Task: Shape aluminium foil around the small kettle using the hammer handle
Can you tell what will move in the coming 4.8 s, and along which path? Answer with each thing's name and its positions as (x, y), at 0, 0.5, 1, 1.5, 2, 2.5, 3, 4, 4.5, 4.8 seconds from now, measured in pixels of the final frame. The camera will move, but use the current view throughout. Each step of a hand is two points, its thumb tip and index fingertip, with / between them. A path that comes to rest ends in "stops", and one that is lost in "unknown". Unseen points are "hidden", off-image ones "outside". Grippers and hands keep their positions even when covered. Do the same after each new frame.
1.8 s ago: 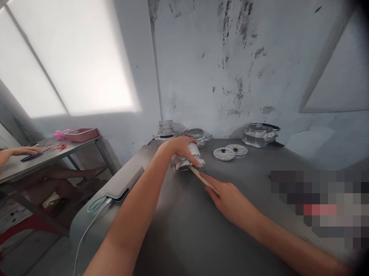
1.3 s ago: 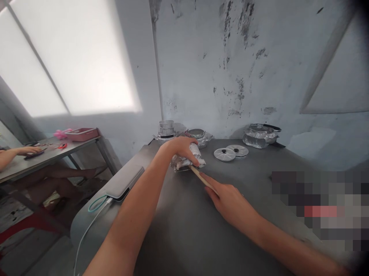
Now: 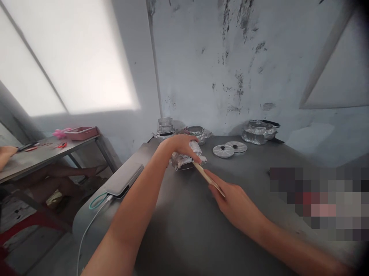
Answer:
left hand: (200, 163)/(200, 142) (199, 161)/(199, 141) (199, 161)/(199, 141) (199, 161)/(199, 141) (199, 161)/(199, 141) (199, 161)/(199, 141) (198, 160)/(199, 141) (192, 161)/(194, 134) (194, 160)/(195, 137) (195, 161)/(195, 137)
right hand: (213, 187)/(203, 171) (213, 189)/(201, 173) (211, 189)/(200, 174) (212, 189)/(201, 174) (212, 189)/(202, 174) (211, 188)/(200, 173) (211, 186)/(202, 171) (207, 186)/(209, 192) (201, 178)/(204, 192) (202, 182)/(206, 196)

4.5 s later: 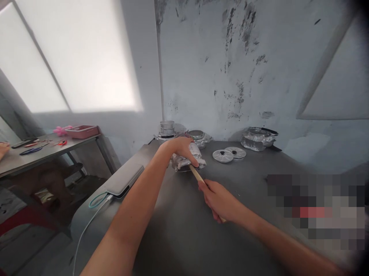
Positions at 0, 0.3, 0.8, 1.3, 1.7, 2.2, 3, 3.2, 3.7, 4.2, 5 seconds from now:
right hand: (202, 181)/(203, 195) (202, 185)/(206, 199) (201, 184)/(203, 197) (201, 182)/(202, 196) (201, 184)/(204, 197) (204, 182)/(200, 184) (204, 187)/(194, 172) (206, 183)/(198, 169) stops

